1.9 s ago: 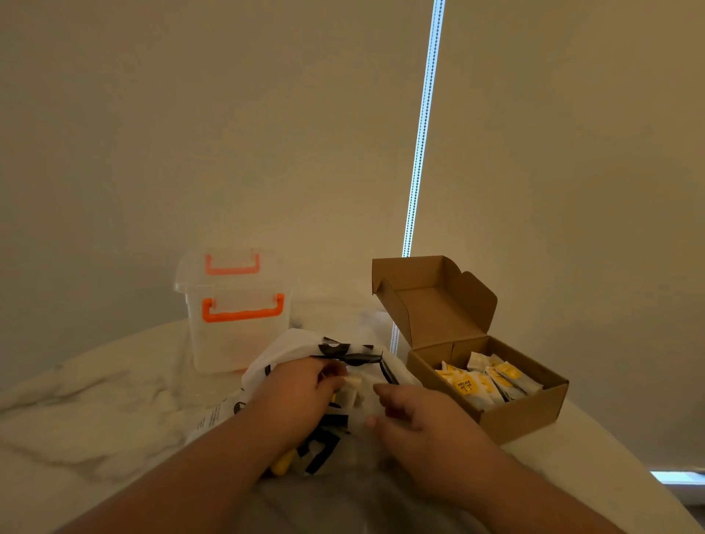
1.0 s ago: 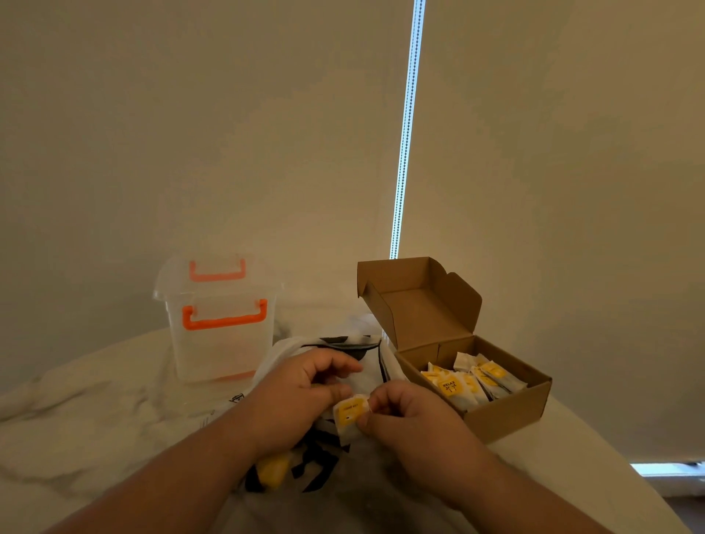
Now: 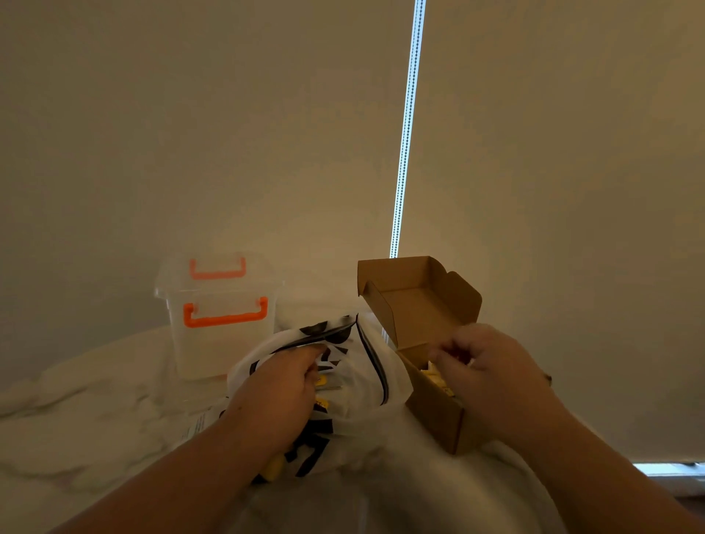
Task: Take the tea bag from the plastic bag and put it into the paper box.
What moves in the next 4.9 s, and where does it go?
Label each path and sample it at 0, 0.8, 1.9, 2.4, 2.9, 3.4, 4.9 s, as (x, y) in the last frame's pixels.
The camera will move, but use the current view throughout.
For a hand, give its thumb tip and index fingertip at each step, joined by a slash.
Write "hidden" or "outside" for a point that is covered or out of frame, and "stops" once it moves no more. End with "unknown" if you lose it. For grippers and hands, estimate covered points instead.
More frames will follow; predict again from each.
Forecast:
white plastic bag with black print: (325, 396) (311, 418) (310, 412) (320, 419) (338, 405) (328, 403) (328, 423)
tea bag with yellow tag: hidden hidden (328, 383) (364, 404) (482, 349) (485, 372) (485, 372)
left hand: (313, 359)/(329, 339) (298, 405)/(301, 391) (309, 371)/(319, 379) (354, 375)/(357, 365) (335, 370)/(351, 373) (311, 373)/(336, 356) (320, 403)/(331, 400)
right hand: (429, 354)/(425, 364) (334, 462)/(331, 427) (338, 442)/(337, 390) (369, 392)/(360, 390) (497, 341)/(492, 332) (490, 335)/(486, 337) (368, 431)/(353, 396)

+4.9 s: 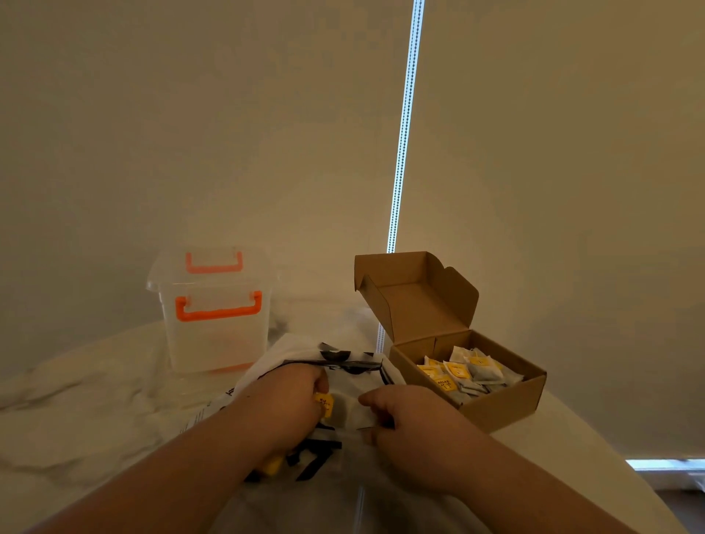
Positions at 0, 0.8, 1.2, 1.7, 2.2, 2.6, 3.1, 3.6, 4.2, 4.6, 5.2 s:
white plastic bag with black print: (325, 416) (325, 413) (334, 401) (334, 400) (330, 405) (332, 406) (332, 405) (331, 408) (342, 402) (336, 401) (325, 404)
tea bag with yellow tag: (327, 406) (362, 396) (458, 319) (494, 364) (499, 368) (499, 368) (499, 368) (499, 368) hidden hidden hidden
tea bag with yellow tag: hidden hidden hidden hidden hidden hidden hidden (368, 391) (455, 375) hidden hidden
left hand: (317, 396)/(328, 393) (352, 354)/(359, 364) (339, 363)/(352, 354) (323, 372)/(341, 372) (325, 400)/(348, 374) (331, 409)/(357, 395) (340, 382)/(339, 396) (353, 368)/(357, 380) (357, 376)/(363, 369) (341, 382)/(361, 372) (349, 457)/(339, 444)
right hand: (365, 424)/(349, 389) (372, 391)/(374, 398) (476, 316)/(472, 308) (506, 348)/(494, 348) (379, 397)/(350, 384) (389, 413)/(360, 389) (381, 413)/(359, 386) (381, 373)/(375, 379) (459, 355)/(446, 353) (433, 339)/(429, 346) (371, 429)/(348, 399)

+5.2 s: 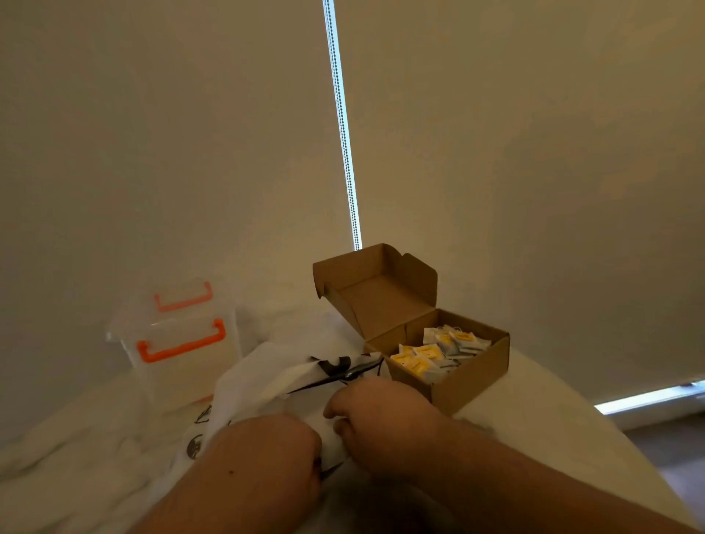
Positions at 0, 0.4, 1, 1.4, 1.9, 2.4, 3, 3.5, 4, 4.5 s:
white plastic bag with black print: (297, 413) (268, 451) (203, 511) (185, 523) (172, 487) (222, 481) (258, 479) (207, 503) (218, 497) (225, 483)
tea bag with yellow tag: hidden hidden (200, 517) (193, 515) (199, 496) (399, 320) (401, 356) hidden hidden hidden
left hand: (325, 459)/(319, 448) (270, 488)/(246, 500) (194, 526)/outside (183, 488)/(197, 490) (191, 489)/(183, 462) (169, 485)/(116, 469) (183, 462)/(181, 422) (125, 461)/(104, 433) (194, 472)/(185, 483) (232, 530)/(229, 478)
right hand: (343, 427)/(322, 403) (308, 453)/(293, 430) (243, 515)/(231, 494) (226, 527)/(222, 478) (199, 492)/(191, 496) (392, 312)/(409, 328) (395, 324)/(392, 327) (241, 476)/(219, 451) (259, 492)/(250, 479) outside/(249, 500)

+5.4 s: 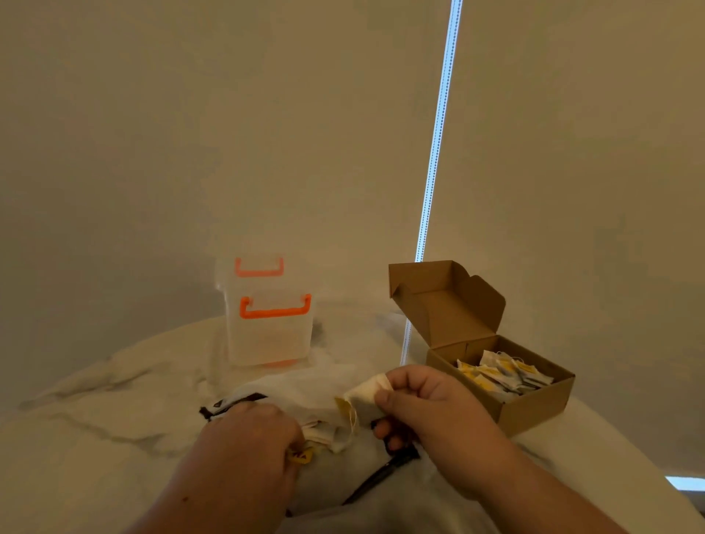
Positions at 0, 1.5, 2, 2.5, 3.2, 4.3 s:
white plastic bag with black print: (325, 446) (310, 449) (315, 439) (341, 440) (340, 440) (309, 450)
tea bag with yellow tag: (365, 401) (529, 387) stops
tea bag with yellow tag: hidden (320, 445) (333, 441) (458, 352) (471, 364) (451, 372)
left hand: (309, 448)/(316, 440) (310, 454)/(294, 451) (336, 449)/(329, 433) (355, 466)/(340, 416) (348, 475)/(343, 442) (302, 448)/(291, 423)
right hand: (377, 395)/(370, 398) (335, 445)/(319, 423) (339, 418)/(337, 425) (471, 344)/(466, 342) (485, 369)/(468, 357) (329, 467)/(330, 470)

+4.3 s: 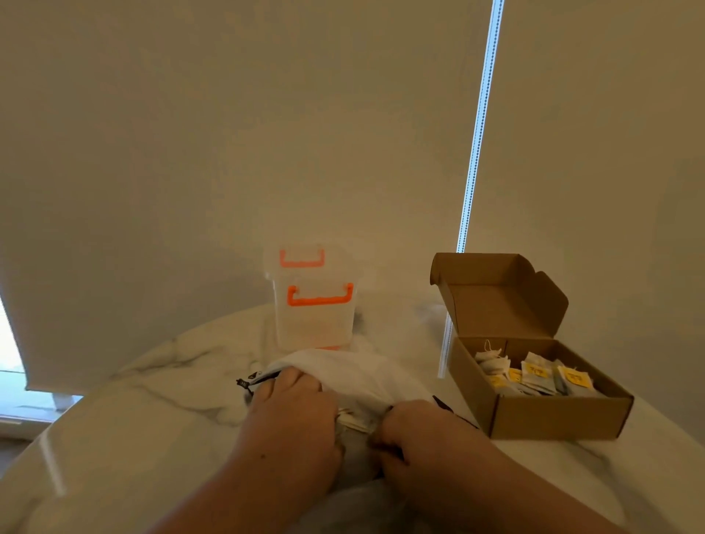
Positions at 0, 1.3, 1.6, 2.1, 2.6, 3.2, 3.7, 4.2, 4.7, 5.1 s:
white plastic bag with black print: (352, 429) (369, 421) (369, 421) (367, 421) (350, 422) (356, 425) (361, 410) (370, 410) (374, 411) (376, 412)
tea bag with yellow tag: hidden (484, 337) (512, 340) (505, 348) stops
tea bag with yellow tag: hidden hidden hidden hidden hidden (367, 419) (378, 394) (429, 372) (518, 318) (483, 352)
left hand: (345, 427)/(334, 404) (362, 404)/(348, 369) (370, 411)/(356, 376) (348, 409)/(345, 419) (342, 408)/(360, 386) (366, 405)/(371, 389) (374, 411)/(365, 408) (394, 430)/(388, 393) (396, 433)/(385, 400) (399, 433)/(387, 399)
right hand: (371, 446)/(371, 450) (486, 331)/(496, 333) (515, 331)/(512, 344) (516, 341)/(501, 341) (386, 416)/(366, 418) (376, 432)/(366, 432) (381, 397)/(372, 400) (441, 371)/(446, 357) (531, 323)/(520, 312) (500, 368)/(465, 342)

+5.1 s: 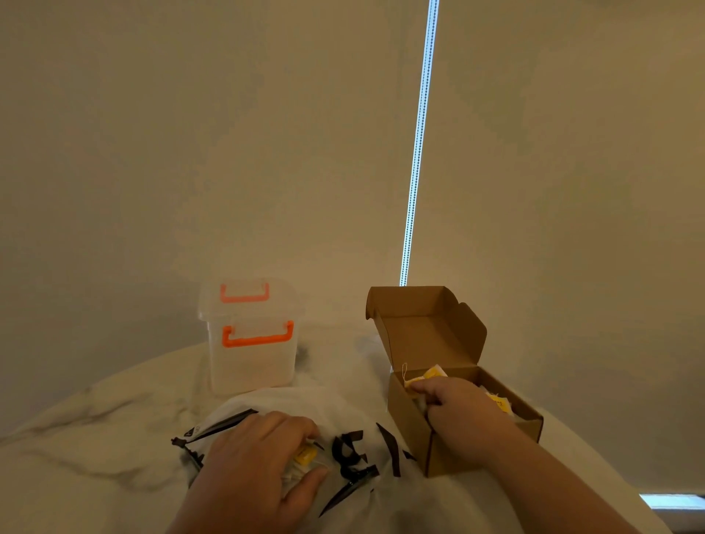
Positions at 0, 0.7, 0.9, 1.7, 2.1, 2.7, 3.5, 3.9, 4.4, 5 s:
white plastic bag with black print: (308, 462) (292, 470) (297, 473) (297, 462) (294, 464) (293, 469) (281, 465) (285, 475) (284, 477) (291, 460)
tea bag with yellow tag: hidden hidden hidden (324, 464) (332, 459) (434, 383) (428, 392) stops
tea bag with yellow tag: hidden hidden hidden hidden hidden hidden (279, 459) (276, 460) (298, 465) (410, 378)
left hand: (331, 483)/(321, 447) (295, 447)/(307, 431) (296, 515)/(297, 501) (310, 478)/(318, 466) (315, 462)/(338, 444) (299, 446)/(289, 455) (274, 431)/(293, 404) (270, 469)/(264, 460) (292, 456)/(296, 442) (300, 458)/(297, 442)
right hand: (434, 402)/(403, 378) (319, 478)/(298, 476) (326, 486)/(333, 496) (330, 454)/(335, 447) (333, 446)/(329, 430) (445, 380)/(435, 372) (295, 491)/(279, 489) (304, 491)/(314, 498) (303, 467)/(297, 433) (412, 380)/(417, 380)

